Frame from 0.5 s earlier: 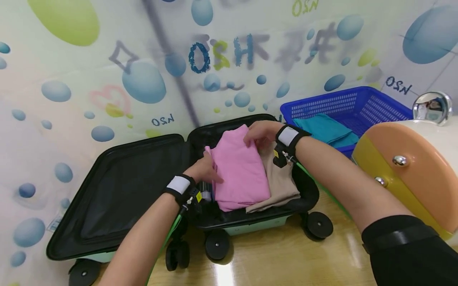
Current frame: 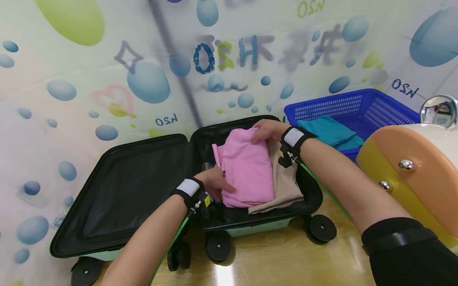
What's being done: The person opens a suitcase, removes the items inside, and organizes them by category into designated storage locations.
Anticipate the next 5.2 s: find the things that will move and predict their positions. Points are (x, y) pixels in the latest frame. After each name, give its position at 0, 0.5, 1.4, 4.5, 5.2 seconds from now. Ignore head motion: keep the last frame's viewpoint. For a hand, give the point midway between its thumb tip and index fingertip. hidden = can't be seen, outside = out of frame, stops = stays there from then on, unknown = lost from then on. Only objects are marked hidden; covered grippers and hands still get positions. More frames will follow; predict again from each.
pink folded garment: (245, 168) (255, 162) (257, 158) (336, 148) (348, 135)
left hand: (238, 186) (239, 176) (240, 163) (266, 128) (232, 164)
right hand: (257, 140) (275, 139) (273, 137) (311, 139) (299, 135)

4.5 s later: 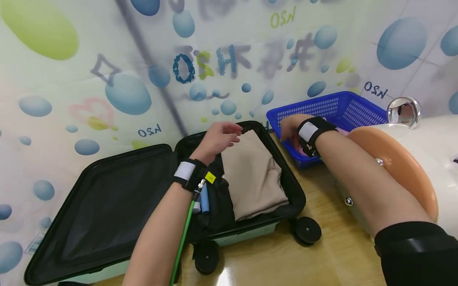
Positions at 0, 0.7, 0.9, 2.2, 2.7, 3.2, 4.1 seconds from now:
pink folded garment: (303, 149) (310, 137) stops
beige folded garment: (252, 175) (252, 175) (252, 175) (226, 169) (223, 165) (206, 165) (258, 116)
left hand: (246, 133) (216, 169) (233, 189) (231, 183) (226, 181) (199, 170) (239, 120)
right hand: (291, 142) (279, 138) unknown

